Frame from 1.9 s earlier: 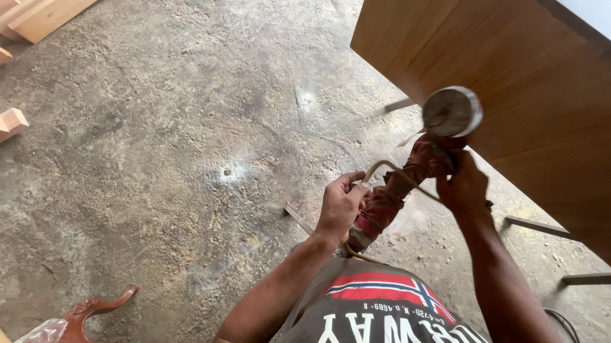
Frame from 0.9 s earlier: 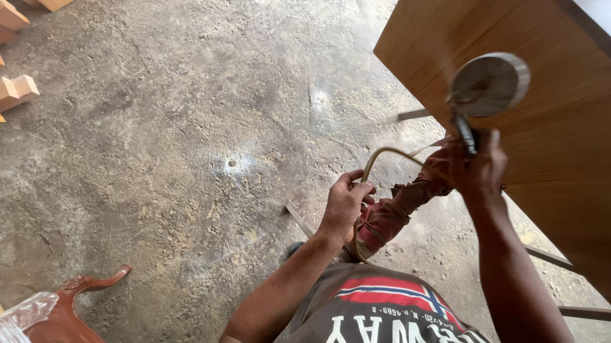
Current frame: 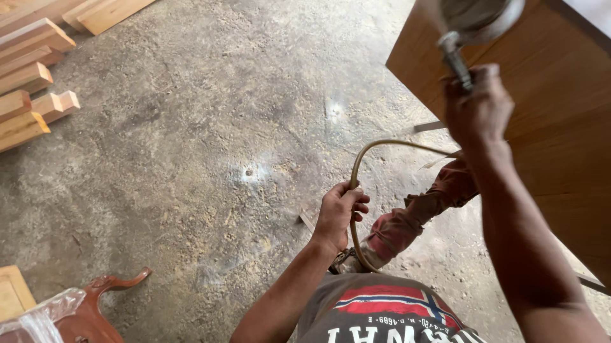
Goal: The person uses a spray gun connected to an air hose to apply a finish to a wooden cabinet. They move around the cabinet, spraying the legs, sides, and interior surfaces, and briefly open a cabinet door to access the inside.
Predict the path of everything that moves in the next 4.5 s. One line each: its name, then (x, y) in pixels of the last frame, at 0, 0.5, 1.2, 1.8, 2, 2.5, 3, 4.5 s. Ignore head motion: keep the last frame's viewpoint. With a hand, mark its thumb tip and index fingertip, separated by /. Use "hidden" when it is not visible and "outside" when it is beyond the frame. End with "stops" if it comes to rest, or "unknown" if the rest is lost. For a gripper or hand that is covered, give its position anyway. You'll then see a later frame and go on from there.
metal spray gun with paint cup: (463, 30) (413, 73) (564, 103) (433, 145) (474, 126) (458, 162) (538, 171) outside
yellow air hose: (368, 147) (357, 163) (381, 151) (380, 189) (381, 170) (390, 190) (405, 176) (450, 235)
left hand: (359, 189)/(362, 183) (357, 198)/(362, 194) (363, 204)/(367, 195) (374, 212)/(378, 215) (368, 207)/(373, 204) (378, 213)/(384, 215) (382, 210)/(390, 210) (402, 255)/(406, 258)
right hand: (457, 76)/(471, 80) (412, 117)/(422, 119) (520, 155)/(533, 143) (426, 182)/(445, 175) (462, 160)/(477, 154) (448, 201)/(466, 196) (502, 200)/(523, 199) (555, 334)/(575, 336)

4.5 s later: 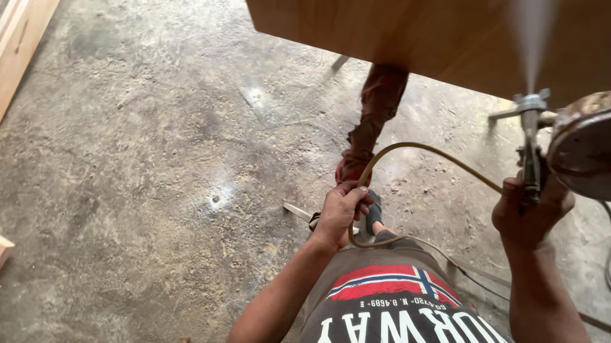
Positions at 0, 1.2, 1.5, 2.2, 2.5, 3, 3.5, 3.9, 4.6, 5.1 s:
metal spray gun with paint cup: (559, 135) (546, 176) (520, 172) outside (592, 211) outside (607, 220) outside (606, 218) outside
yellow air hose: (391, 147) (477, 190) (487, 193) (498, 160) (518, 193) (528, 200) (543, 206) (556, 208) (568, 229) (596, 194)
left hand: (364, 189)/(369, 189) (459, 208)/(457, 207) (472, 209)/(468, 206) (469, 191)/(466, 191) (500, 209)/(492, 212) (508, 217)/(500, 218) (528, 218)/(516, 217) (539, 223)/(522, 220) (563, 239)/(539, 229) (553, 222)/(535, 216)
right hand: (507, 175)/(523, 165) (532, 199)/(547, 189) (523, 202)/(536, 191) outside (575, 228)/(598, 225) (590, 237)/(607, 231) (593, 241)/outside outside (592, 247)/(607, 246) outside

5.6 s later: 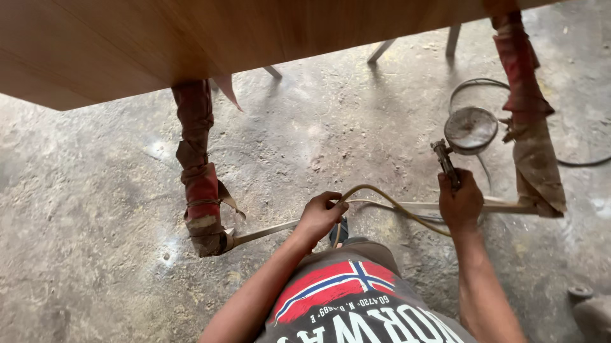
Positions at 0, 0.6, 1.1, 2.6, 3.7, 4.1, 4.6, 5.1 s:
metal spray gun with paint cup: (458, 143) (575, 313) outside outside outside outside outside outside
yellow air hose: (361, 187) (352, 277) (432, 286) outside outside outside outside outside
left hand: (346, 204)/(340, 196) (309, 284)/(306, 286) (389, 293)/(388, 290) outside outside outside outside outside
right hand: (440, 173)/(452, 170) outside/(540, 327) outside outside outside outside outside outside

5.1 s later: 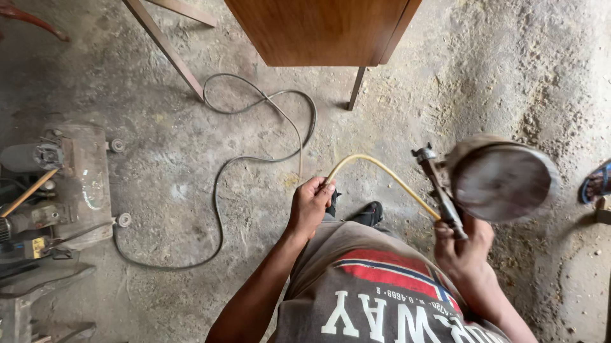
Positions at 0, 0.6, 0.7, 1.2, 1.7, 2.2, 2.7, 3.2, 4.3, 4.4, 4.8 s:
metal spray gun with paint cup: (468, 186) (446, 194) (472, 208) (481, 212) (464, 209) (430, 189) (465, 199) (540, 164) outside outside outside
yellow air hose: (353, 156) (358, 166) (359, 158) (363, 140) (352, 137) (362, 164) (351, 141) (383, 149) outside outside outside
left hand: (333, 185)/(336, 188) (337, 190)/(337, 197) (335, 184)/(334, 193) (332, 174)/(338, 175) (321, 177)/(326, 179) (334, 187)/(335, 187) (325, 179)/(318, 173) (354, 164)/(351, 163) outside outside outside
right hand: (448, 215)/(447, 206) (429, 227)/(436, 215) (443, 242)/(442, 229) (436, 242)/(443, 249) (423, 225)/(426, 221) (412, 213)/(423, 204) (432, 231)/(432, 219) (506, 204)/(514, 183) outside outside outside

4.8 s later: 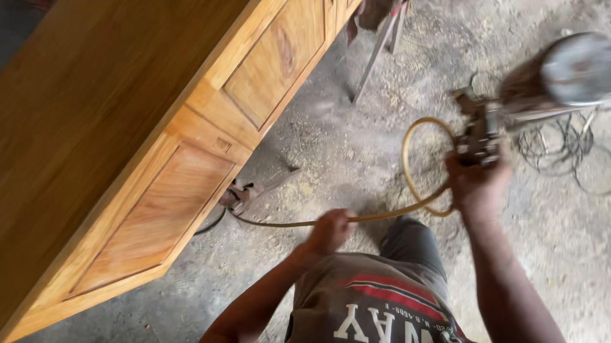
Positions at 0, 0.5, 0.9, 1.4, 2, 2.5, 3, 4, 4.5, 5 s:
metal spray gun with paint cup: (511, 105) outside outside outside outside outside outside outside outside outside
yellow air hose: (391, 214) (397, 86) outside outside outside outside outside outside outside outside
left hand: (352, 225)/(351, 222) (378, 189)/(374, 196) (446, 89)/(438, 99) outside outside outside outside outside outside outside
right hand: (453, 154)/(467, 138) outside outside outside outside outside outside outside outside outside

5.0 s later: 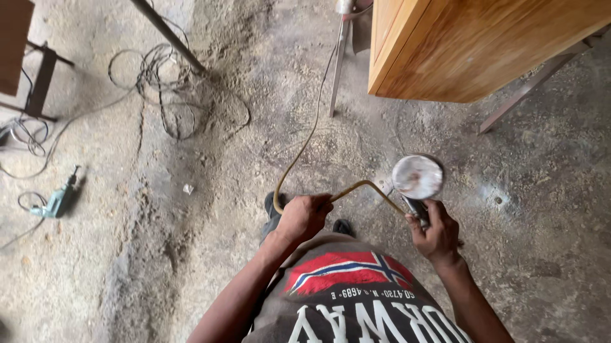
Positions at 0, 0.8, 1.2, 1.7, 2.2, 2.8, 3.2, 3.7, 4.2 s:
metal spray gun with paint cup: (415, 187) (591, 196) (567, 198) (482, 186) (584, 214) (507, 193) (538, 205) (488, 193) (491, 189)
yellow air hose: (363, 182) (401, 156) (436, 179) (429, 202) (453, 170) (438, 190) (442, 173) (428, 184) (427, 178)
left hand: (332, 204)/(333, 197) (341, 199)/(340, 190) (373, 207)/(376, 197) (381, 216)/(383, 211) (384, 203)/(387, 193) (380, 212)/(385, 202) (378, 204)/(382, 192) (374, 208)/(377, 198) (373, 205)/(375, 197)
right hand: (410, 214)/(424, 196) (539, 216)/(545, 203) (537, 228)/(569, 203) (473, 217)/(493, 209) (535, 237)/(558, 214) (495, 217)/(509, 208) (507, 230)/(527, 208) (478, 220)/(491, 207) (481, 213)/(498, 192)

